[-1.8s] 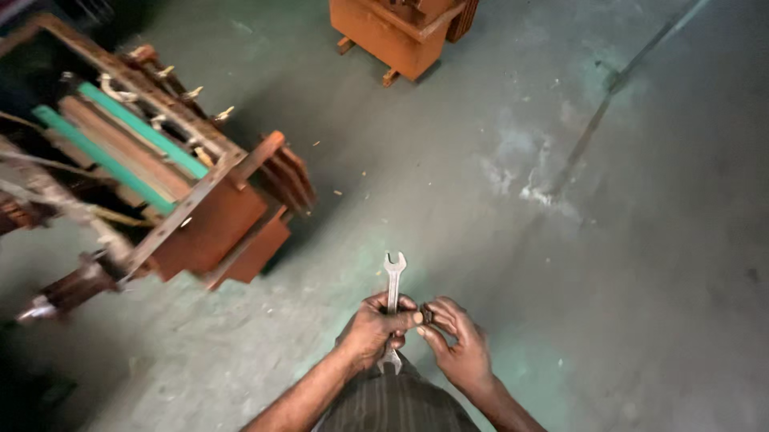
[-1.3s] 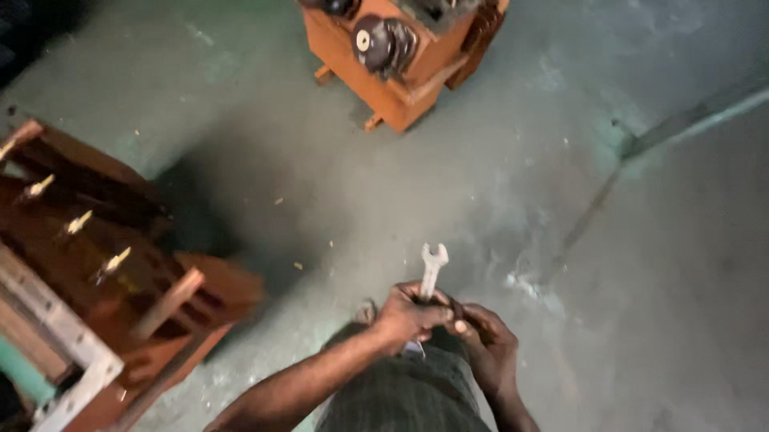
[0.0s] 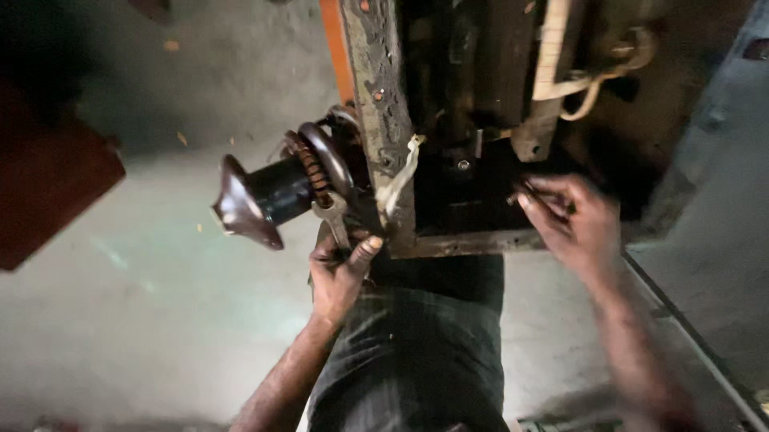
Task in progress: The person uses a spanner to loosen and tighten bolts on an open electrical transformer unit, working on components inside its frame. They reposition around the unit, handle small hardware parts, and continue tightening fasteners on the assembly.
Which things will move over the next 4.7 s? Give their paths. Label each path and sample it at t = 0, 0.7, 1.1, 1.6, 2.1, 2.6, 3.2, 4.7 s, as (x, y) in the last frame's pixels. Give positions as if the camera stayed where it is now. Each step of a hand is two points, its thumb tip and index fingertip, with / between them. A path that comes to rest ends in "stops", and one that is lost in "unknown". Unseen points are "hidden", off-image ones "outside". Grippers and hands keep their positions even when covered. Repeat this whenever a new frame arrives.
double open-ended steel spanner: (341, 238) (344, 271) (348, 271) (355, 266) (369, 233) (382, 206) (365, 187) (351, 186)
small dark metal nut: (515, 196) (466, 222) (463, 218) (469, 217) hidden hidden hidden hidden
left hand: (372, 241)/(367, 242) (366, 267)/(365, 259) (373, 261)/(371, 252) (382, 255)/(377, 249) (394, 228)/(394, 238) (401, 197)/(390, 221) (384, 182)/(388, 186) (355, 158)/(381, 177)
right hand: (526, 201)/(532, 184) (491, 237)/(472, 212) (473, 229)/(466, 212) (477, 219)/(471, 210) (472, 208)/(475, 199) (468, 182)/(489, 175) (452, 152)/(475, 145) (437, 135)/(466, 123)

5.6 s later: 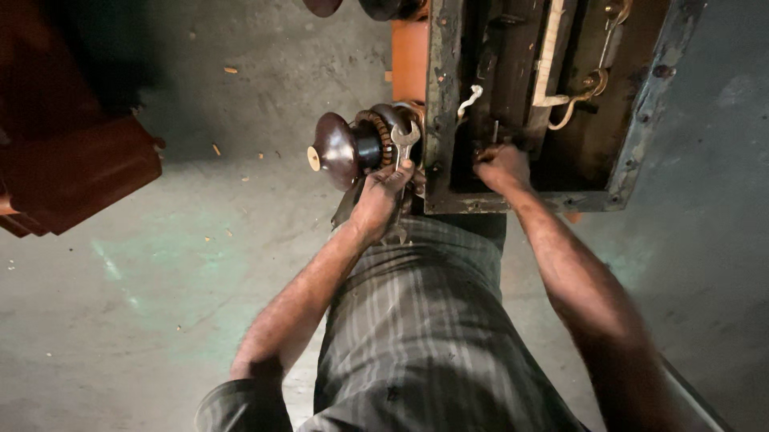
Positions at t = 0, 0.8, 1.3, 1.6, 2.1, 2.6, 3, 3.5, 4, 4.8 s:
double open-ended steel spanner: (400, 182) (400, 184) (399, 185) (409, 182) (402, 176) (400, 182) (402, 195) (417, 196) (539, 225) outside
small metal nut with washer: hidden hidden hidden hidden hidden hidden hidden hidden (562, 226) outside
left hand: (407, 162)/(420, 182) (407, 163)/(419, 184) (406, 164)/(420, 185) (415, 161)/(427, 182) (406, 164)/(419, 182) (408, 161)/(416, 182) (409, 177)/(418, 196) (421, 171)/(433, 181) (527, 201)/(562, 210) outside
right hand: (463, 161)/(474, 152) (464, 159)/(491, 157) (466, 158)/(472, 152) (473, 158)/(486, 152) (474, 161)/(484, 157) (470, 157)/(479, 155) (465, 164)/(474, 159) (468, 163)/(470, 158) (582, 271)/(614, 249) outside

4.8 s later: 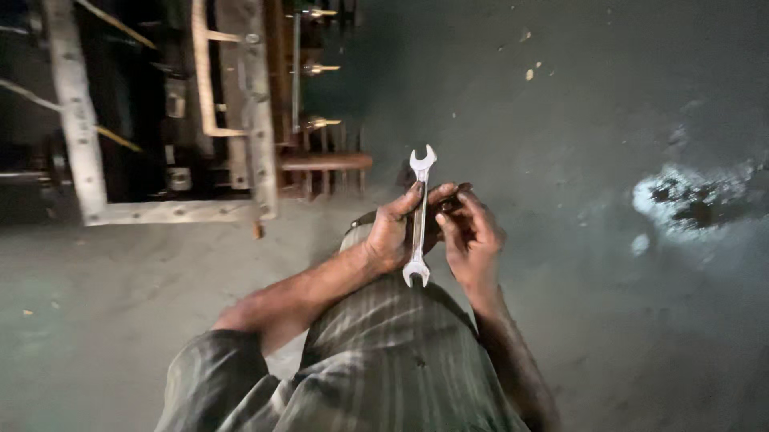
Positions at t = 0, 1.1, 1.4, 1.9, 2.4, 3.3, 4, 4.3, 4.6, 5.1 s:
double open-ended steel spanner: (419, 216) outside outside outside outside outside outside outside outside outside
small metal nut with washer: (448, 205) outside outside hidden hidden hidden hidden hidden hidden hidden
left hand: (412, 183)/(454, 191) outside outside outside outside outside outside outside outside outside
right hand: (442, 216)/(461, 192) outside outside outside outside outside outside outside outside outside

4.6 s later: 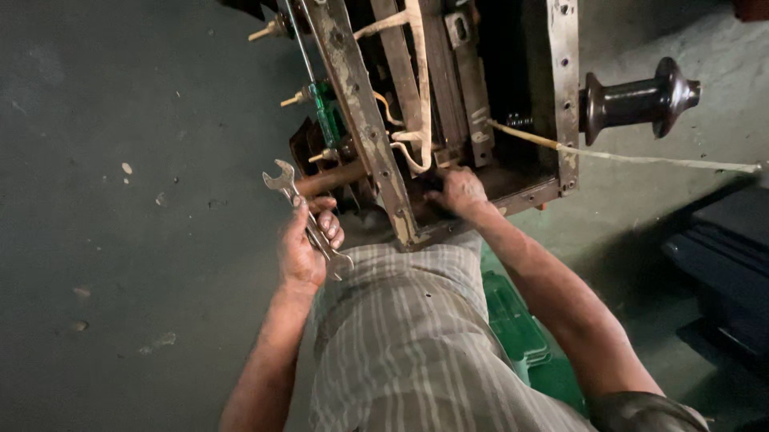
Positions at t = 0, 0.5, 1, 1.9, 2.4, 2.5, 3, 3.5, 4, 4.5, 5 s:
double open-ended steel spanner: (308, 220) (305, 222) (303, 219) (305, 218) (304, 214) (304, 213) (308, 210) (305, 209) (304, 210) (344, 192) (439, 186)
left hand: (298, 203)/(329, 204) (295, 203)/(326, 206) (291, 198)/(324, 205) (293, 195)/(325, 203) (292, 192)/(323, 200) (294, 190)/(324, 198) (296, 187)/(328, 196) (294, 187)/(326, 195) (291, 189)/(323, 198) (336, 173)/(361, 175) (448, 181)/(454, 183)
right hand: (431, 197)/(439, 176) (424, 192)/(441, 180) (420, 192)/(436, 180) (416, 189)/(431, 170) (418, 189)/(437, 174) (413, 192)/(432, 176) (419, 187)/(433, 172) (418, 178)/(428, 170) (419, 183)/(431, 172) (430, 172)/(433, 163) (465, 218)/(465, 189)

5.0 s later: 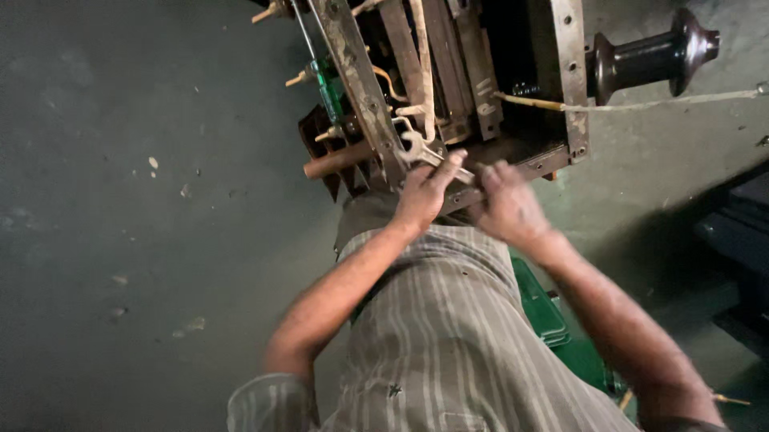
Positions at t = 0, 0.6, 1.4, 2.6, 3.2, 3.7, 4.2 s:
double open-ended steel spanner: (447, 166) (473, 174) (468, 117) (466, 143) (480, 149) (512, 143) (512, 148)
left hand: (455, 160)/(463, 162) (438, 166)/(434, 159) (422, 170)/(418, 160) (453, 170)/(452, 168) (458, 170)/(457, 168) (492, 151)/(493, 147) (476, 162)/(473, 166)
right hand: (475, 197)/(473, 166) (506, 191)/(498, 168) (480, 128)/(483, 117) (483, 146)/(480, 144) (498, 156)/(504, 155) (530, 151)/(535, 146) (547, 154)/(535, 146)

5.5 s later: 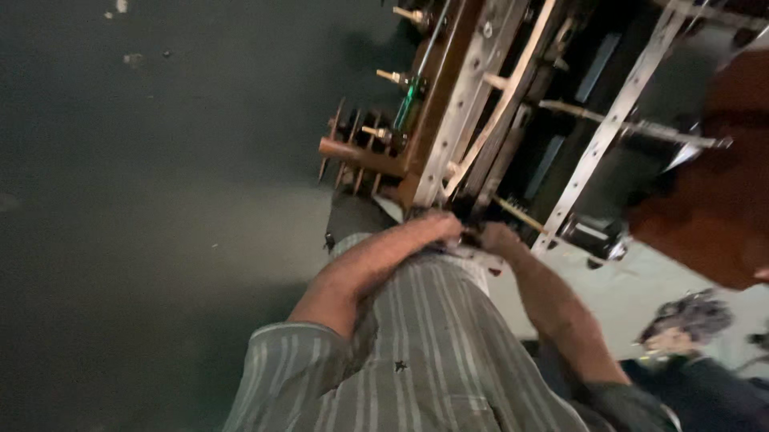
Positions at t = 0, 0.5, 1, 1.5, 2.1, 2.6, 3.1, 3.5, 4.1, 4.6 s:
double open-ended steel spanner: (471, 234) (467, 235) (463, 237) (458, 238) (449, 237) (474, 228) (422, 225) (457, 190) (403, 27) outside
left hand: (450, 242)/(448, 236) (478, 247)/(478, 239) (480, 239)/(480, 228) (432, 250)/(429, 231) (457, 194)/(451, 200) (472, 191)/(473, 196) (374, 161)/(381, 167) (336, 127)/(341, 137) outside outside
right hand: (463, 230)/(476, 231) (466, 233)/(486, 235) (477, 245)/(479, 231) (467, 241)/(476, 244) (460, 246)/(469, 247) (485, 253)/(488, 253) (428, 249)/(417, 257) (442, 209)/(431, 207) (386, 40)/(390, 38) outside

